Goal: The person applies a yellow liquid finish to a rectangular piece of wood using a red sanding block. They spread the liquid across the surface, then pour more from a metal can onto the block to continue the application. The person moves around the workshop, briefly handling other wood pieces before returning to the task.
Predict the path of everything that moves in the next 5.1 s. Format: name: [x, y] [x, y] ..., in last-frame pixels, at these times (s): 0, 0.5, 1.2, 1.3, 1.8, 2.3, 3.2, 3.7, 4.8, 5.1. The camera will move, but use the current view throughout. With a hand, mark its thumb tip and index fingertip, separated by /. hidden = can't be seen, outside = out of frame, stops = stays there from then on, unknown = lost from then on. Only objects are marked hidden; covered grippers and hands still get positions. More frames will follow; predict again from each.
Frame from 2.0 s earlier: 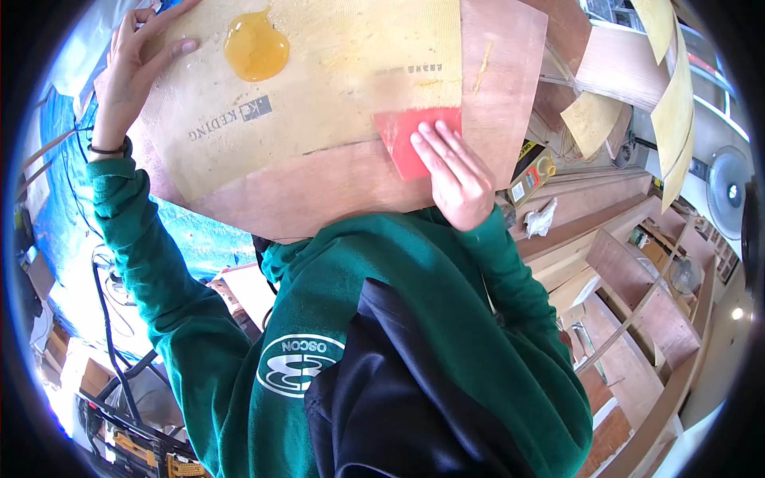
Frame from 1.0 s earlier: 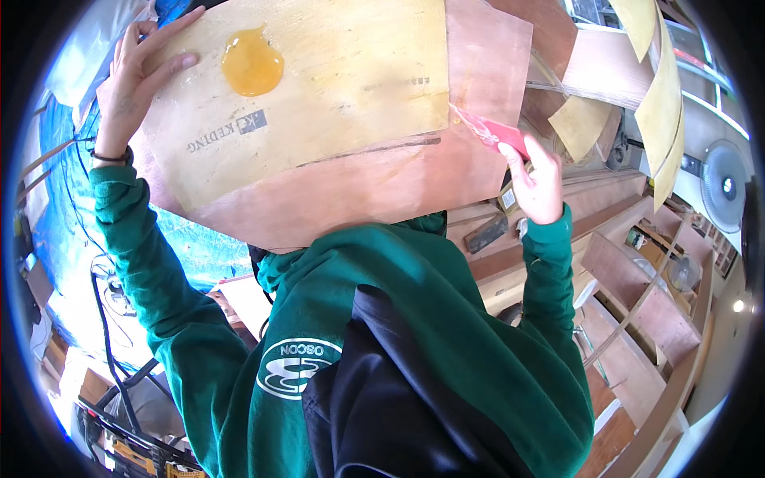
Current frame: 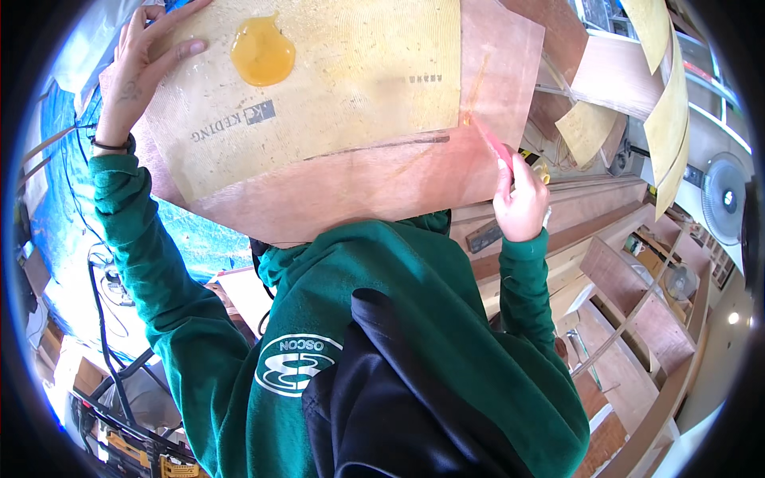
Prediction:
red plastic spreader: [493, 143] [469, 149] [376, 141] [439, 128] [312, 56] [432, 91] [375, 87] [452, 108] [493, 77] [459, 87]
yellow KEDING veneer sheet: [308, 90] [306, 88] [306, 85] [304, 84] [289, 76] [297, 79] [299, 69] [301, 70] [308, 66] [310, 63]
left hand: [197, 47]/[206, 4] [197, 46]/[207, 0] [199, 45]/outside [197, 48]/[207, 3] [194, 67]/[188, 25] [186, 74]/[179, 33] [192, 87]/[176, 50] stops
right hand: [506, 162]/[504, 149] [474, 169]/[471, 146] [399, 166]/[392, 154] [444, 150]/[441, 134] [376, 59]/[329, 44] [461, 124]/[445, 100] [402, 112]/[385, 91] [476, 128]/[452, 105] [500, 96]/[497, 74] [481, 120]/[477, 82]

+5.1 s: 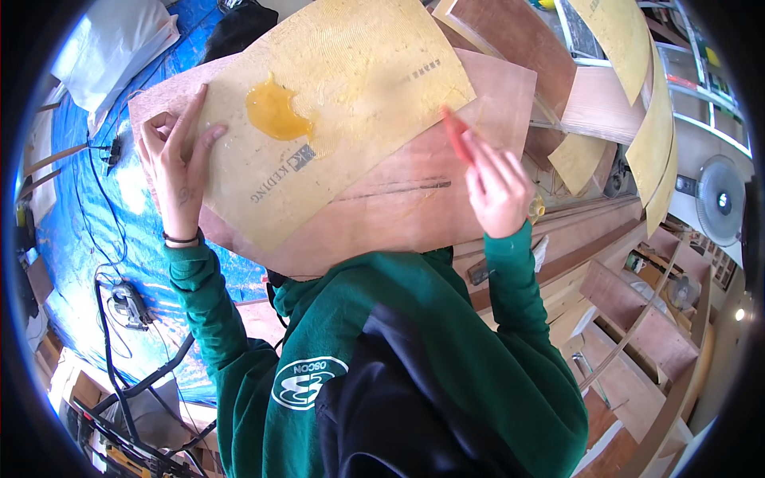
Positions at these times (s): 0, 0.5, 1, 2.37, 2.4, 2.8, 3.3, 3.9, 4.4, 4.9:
red plastic spreader: [458, 135] [481, 105] [455, 88] [391, 120] [394, 113] [377, 115] [343, 164] [424, 82] [352, 163] [431, 50]
yellow KEDING veneer sheet: [326, 115] [326, 116] [320, 113] [323, 113] [323, 114] [324, 113] [324, 115] [325, 113] [323, 115] [321, 98]
left hand: [218, 129]/[203, 89] [214, 127]/[201, 89] [220, 130]/[205, 89] [236, 131]/[218, 93] [235, 132]/[217, 93] [236, 132]/[219, 94] [237, 131]/[220, 93] [235, 130]/[218, 93] [235, 132]/[218, 94] [238, 134]/[210, 104]
right hand: [478, 164]/[473, 132] [488, 124]/[485, 110] [459, 110]/[455, 91] [419, 144]/[392, 123] [427, 133]/[402, 110] [412, 139]/[387, 112] [382, 169]/[351, 146] [432, 96]/[441, 93] [380, 168]/[360, 156] [438, 62]/[440, 49]

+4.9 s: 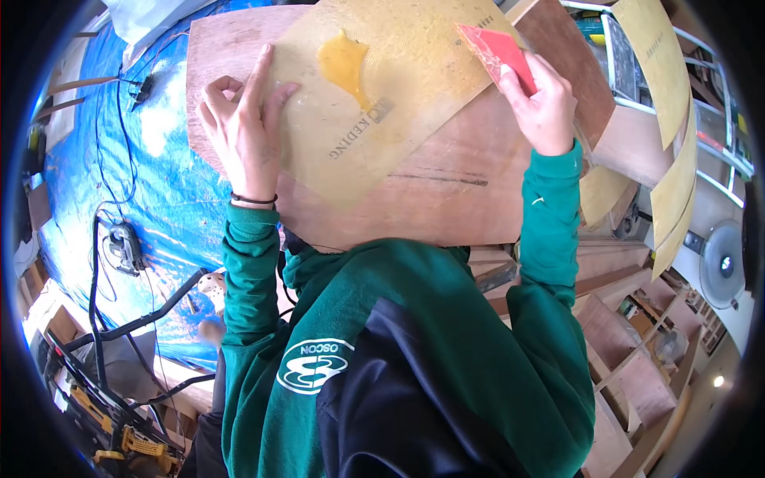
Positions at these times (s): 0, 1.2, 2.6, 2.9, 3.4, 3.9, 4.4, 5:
red plastic spreader: [498, 56] [493, 95] [503, 111] [520, 97] [520, 106] [471, 138] [453, 127] [448, 156]
left hand: [292, 89]/[272, 50] [299, 92]/[277, 57] [293, 95]/[269, 59] [291, 94]/[270, 59] [293, 94]/[271, 57] [293, 93]/[271, 57] [301, 99]/[278, 64] [309, 98]/[283, 65]
right hand: [504, 69]/[507, 58] [510, 109]/[494, 90] [529, 130]/[503, 112] [539, 118]/[518, 97] [532, 133]/[527, 102] [479, 165]/[472, 137] [468, 145]/[451, 117] [462, 176]/[446, 145]

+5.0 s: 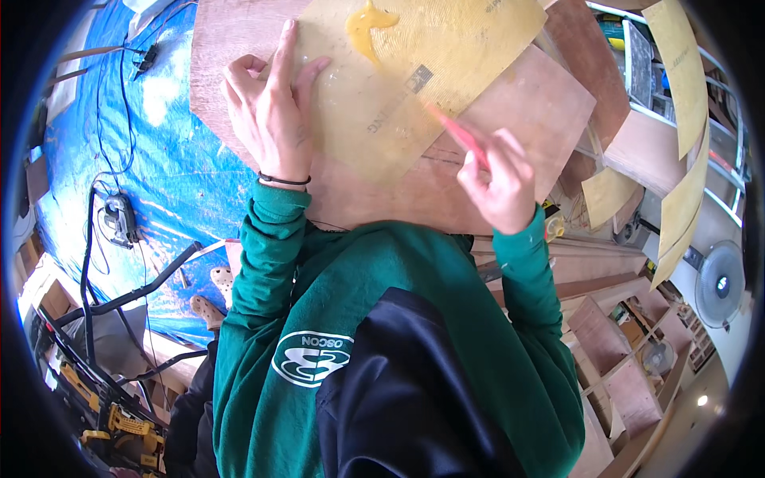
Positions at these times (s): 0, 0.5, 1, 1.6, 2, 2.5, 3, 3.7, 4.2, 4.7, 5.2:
red plastic spreader: [464, 139] [436, 147] [458, 148] [433, 141] [390, 180] [474, 28] [424, 127] [453, 150] [434, 124] [435, 108] [454, 171]
left hand: [321, 66]/[297, 29] [324, 59]/[297, 26] [320, 58]/[294, 26] [333, 58]/[300, 23] [314, 45]/[275, 48] [343, 91]/[309, 55] [338, 97]/[312, 56] stops
right hand: [476, 161]/[463, 127] [459, 177]/[447, 145] [470, 181]/[466, 145] [453, 171]/[441, 138] [423, 195]/[399, 175] [493, 44]/[478, 20] [469, 131]/[427, 118] [479, 165]/[453, 145] [479, 133]/[438, 115] [472, 112]/[428, 100] [478, 184]/[455, 163]

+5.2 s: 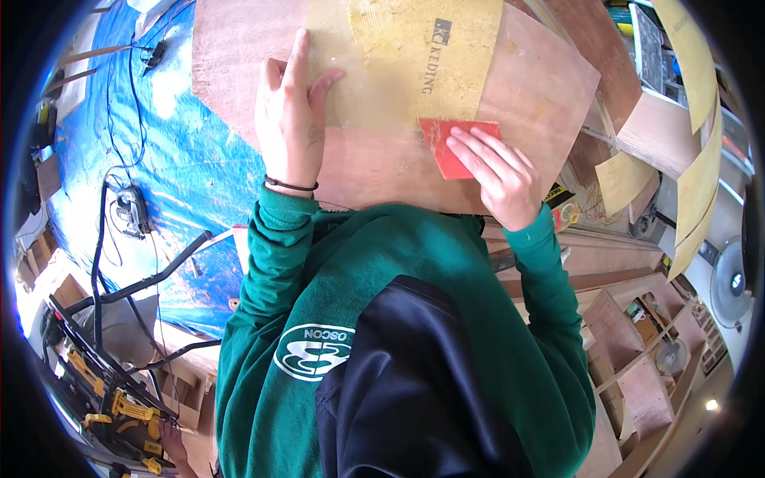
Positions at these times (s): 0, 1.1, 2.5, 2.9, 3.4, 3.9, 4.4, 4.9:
red plastic spreader: [458, 146] [416, 135] [464, 129] [461, 157] [493, 157] [553, 121] [480, 138] [525, 157]
yellow KEDING veneer sheet: [409, 30] [408, 28] [438, 33] [437, 32] [428, 28] [422, 16] stops
left hand: [331, 74]/[305, 37] [330, 78]/[305, 41] [389, 128]/[367, 73] [388, 128]/[375, 72] [386, 130]/[371, 72] [383, 129]/[367, 73] [381, 126]/[366, 72] [350, 112]/[361, 84]
right hand: [484, 159]/[458, 137] [459, 146]/[427, 131] [505, 137]/[475, 121] [492, 166]/[463, 154] [507, 182]/[497, 163] [555, 143]/[557, 138] [492, 172]/[493, 150] [526, 177]/[537, 155]

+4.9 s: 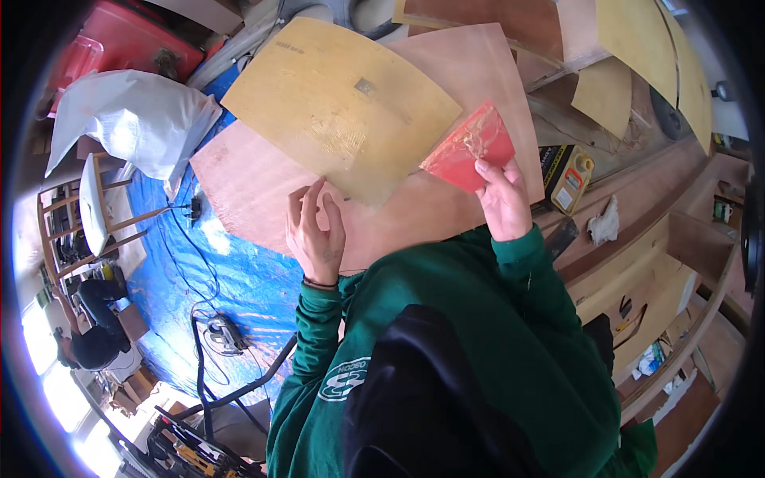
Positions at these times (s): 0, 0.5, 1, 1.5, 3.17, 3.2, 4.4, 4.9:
red plastic spreader: [471, 149] [439, 174] [291, 196] [281, 211] [316, 188] [318, 188] [249, 154] [269, 143]
metal can with red handle: [564, 177] [564, 177] [560, 176] [589, 177] [298, 117] [297, 117] [304, 109] [299, 113]
left hand: [326, 199]/[320, 178] [407, 205]/[411, 204] [292, 210]/[301, 200] [275, 218]/[279, 200] [293, 209]/[313, 172] [294, 209]/[314, 172] [266, 187]/[235, 169] [279, 181]/[259, 157]
right hand: [481, 165]/[482, 140] [445, 198]/[450, 168] [540, 191]/[571, 217] [586, 190]/[620, 217] [350, 115]/[227, 86] [350, 115]/[226, 86] [349, 93]/[226, 80] [342, 96]/[222, 87]

